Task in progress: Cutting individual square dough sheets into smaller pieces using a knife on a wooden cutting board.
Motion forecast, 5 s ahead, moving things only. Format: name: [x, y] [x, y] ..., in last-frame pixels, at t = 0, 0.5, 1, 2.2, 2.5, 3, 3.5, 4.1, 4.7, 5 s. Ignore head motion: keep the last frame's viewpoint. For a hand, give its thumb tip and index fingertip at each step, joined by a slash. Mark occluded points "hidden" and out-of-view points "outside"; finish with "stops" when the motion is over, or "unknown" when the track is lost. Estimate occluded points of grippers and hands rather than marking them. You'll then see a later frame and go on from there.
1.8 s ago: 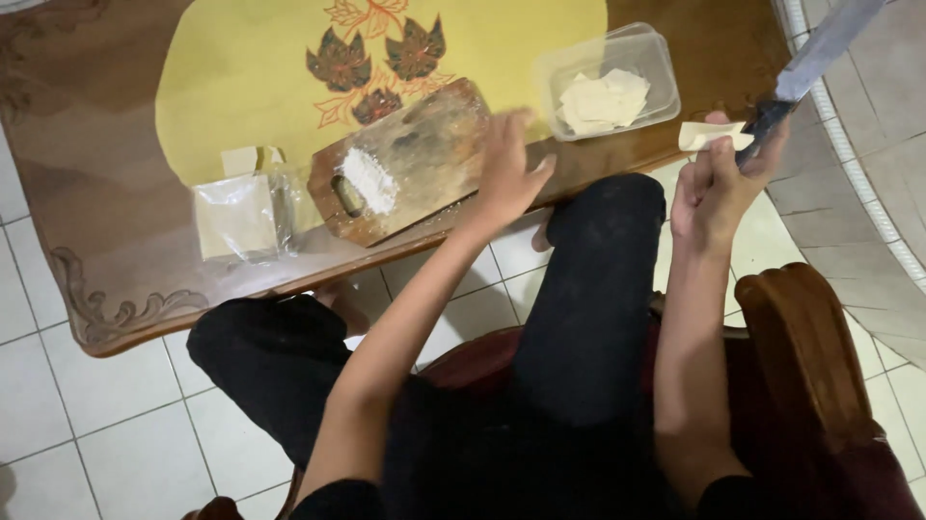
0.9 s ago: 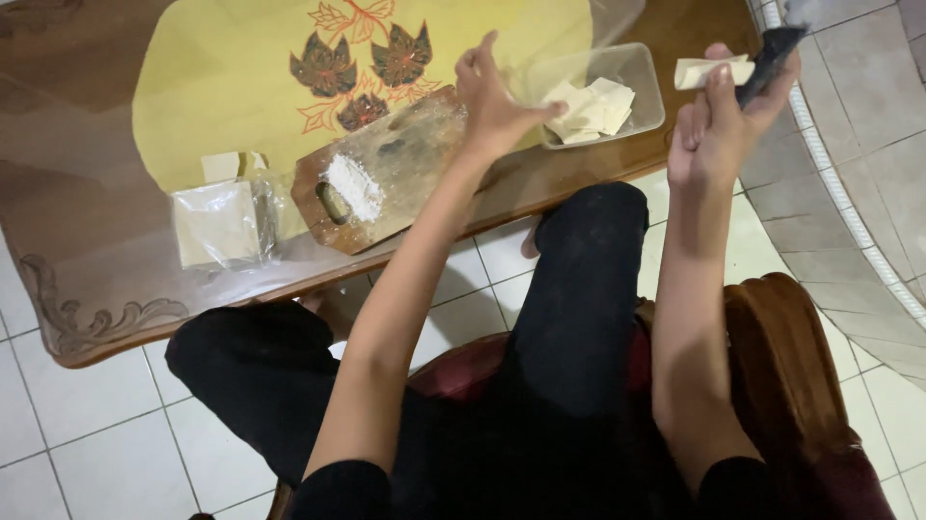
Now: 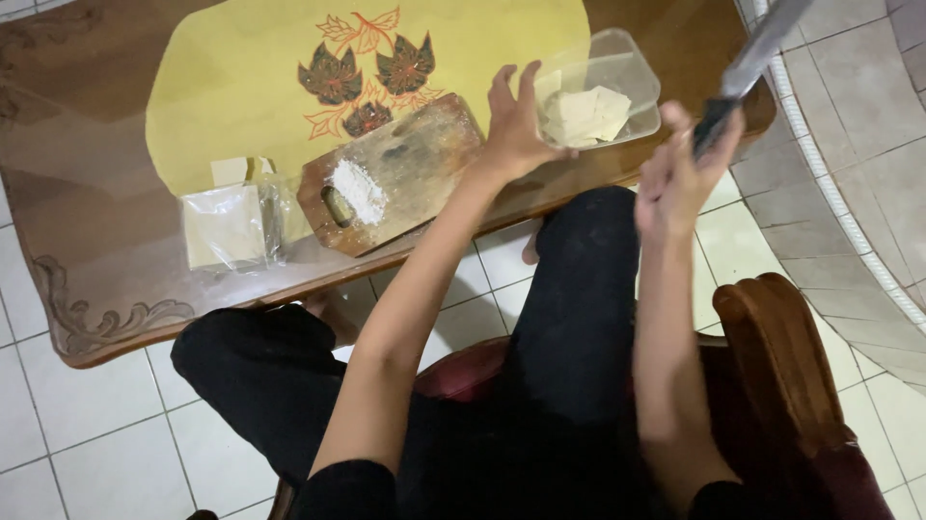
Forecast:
black-handled kitchen knife: [750, 65] [691, 95] [560, 93] [423, 131] [423, 131] [422, 132] [420, 132] [421, 145] [401, 135] [433, 116]
square dough sheet: [223, 227] [223, 227] [223, 227] [223, 227] [205, 224] [197, 227] [214, 224] [340, 200] [349, 216] [323, 213]
left hand: [591, 152]/[538, 63] [583, 168]/[556, 61] [329, 202]/[305, 180] [250, 225]/[246, 215] [255, 225]/[248, 220] [251, 228]/[249, 225] [276, 218]/[270, 220] [334, 181]/[347, 170] [354, 203]/[374, 144] [338, 203]/[355, 142]
right hand: [681, 126]/[727, 96] [642, 168]/[655, 145] [568, 167]/[573, 144] [444, 179]/[443, 154] [443, 178]/[443, 154] [445, 182]/[444, 157] [443, 182]/[441, 156] [442, 177]/[436, 158] [414, 213]/[422, 174] [454, 169]/[451, 144]

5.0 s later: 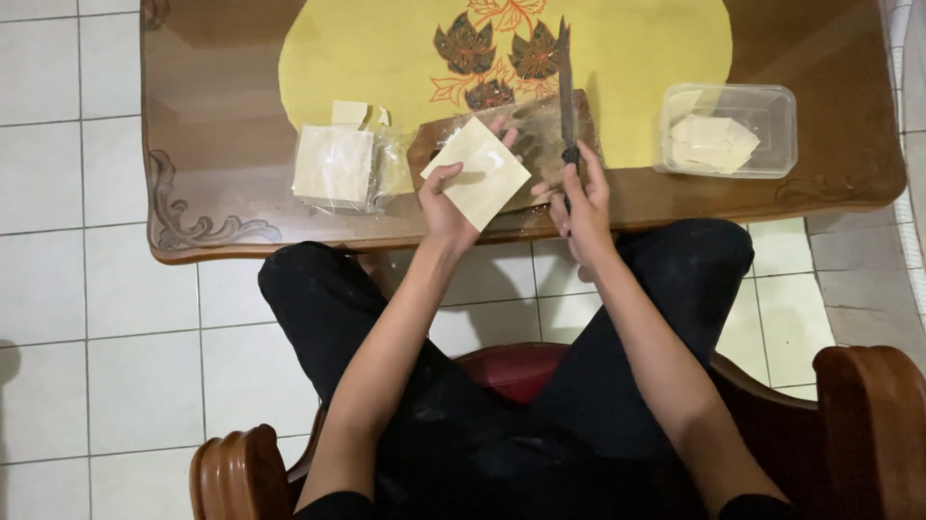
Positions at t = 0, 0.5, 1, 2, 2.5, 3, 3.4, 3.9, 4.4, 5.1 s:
black-handled kitchen knife: [567, 108] [470, 175] [470, 173] [489, 155] [500, 156] [471, 174] [482, 162] [523, 148] [470, 183] [485, 157]
left hand: [460, 170]/[487, 116] [461, 178]/[479, 120] [457, 168]/[474, 126] [458, 171]/[473, 127] [463, 155]/[480, 128] [456, 148]/[479, 119] [462, 162]/[479, 135] [471, 165]/[486, 140] [448, 167]/[469, 126] [452, 159]/[476, 130]
right hand: [573, 165]/[574, 140] [503, 222]/[490, 198] [502, 213]/[490, 185] [515, 201]/[507, 172] [526, 205]/[514, 174] [510, 215]/[494, 190] [513, 204]/[502, 174] [536, 185]/[531, 150] [509, 219]/[494, 191] [523, 203]/[509, 171]

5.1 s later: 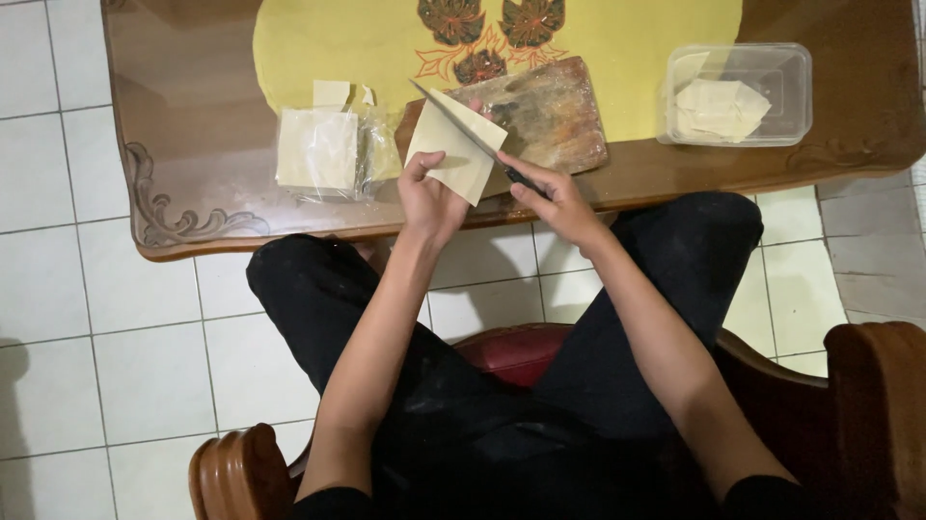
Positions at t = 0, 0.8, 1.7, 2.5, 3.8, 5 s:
black-handled kitchen knife: [476, 137] [463, 158] [501, 126] [472, 151] [534, 112] [461, 138]
square dough sheet: [456, 146] [457, 146] [462, 144] [465, 137] [488, 142] [444, 131]
left hand: [441, 141]/[466, 107] [439, 145]/[466, 110] [452, 157]/[471, 123] [457, 155]/[473, 121] [477, 154]/[489, 120] [400, 112]/[433, 87]
right hand: [518, 185]/[503, 151] [504, 204]/[488, 177] [528, 173]/[517, 137] [512, 198]/[494, 168] [511, 180]/[546, 128] [504, 197]/[487, 169]

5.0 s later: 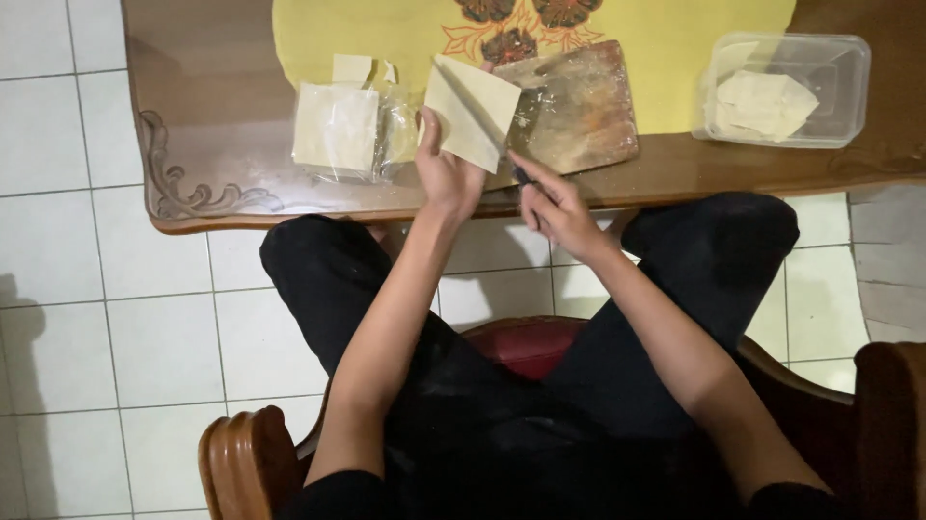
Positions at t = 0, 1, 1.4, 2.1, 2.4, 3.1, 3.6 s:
black-handled kitchen knife: [486, 123] [517, 111] [509, 115] [480, 127] [554, 88] [624, 74] [611, 80]
square dough sheet: [470, 114] [480, 116] [468, 112] [481, 113] [488, 118] [529, 126] [495, 119]
left hand: [425, 92]/[460, 67] [434, 108]/[479, 86] [421, 103]/[463, 78] [437, 106]/[483, 84] [438, 97]/[488, 75] [471, 117]/[527, 103] [480, 116]/[501, 105]
right hand: [528, 187]/[512, 156] [542, 170]/[531, 135] [537, 176]/[526, 142] [527, 194]/[514, 160] [570, 155]/[568, 119] [573, 144]/[624, 89] [587, 135]/[611, 95]

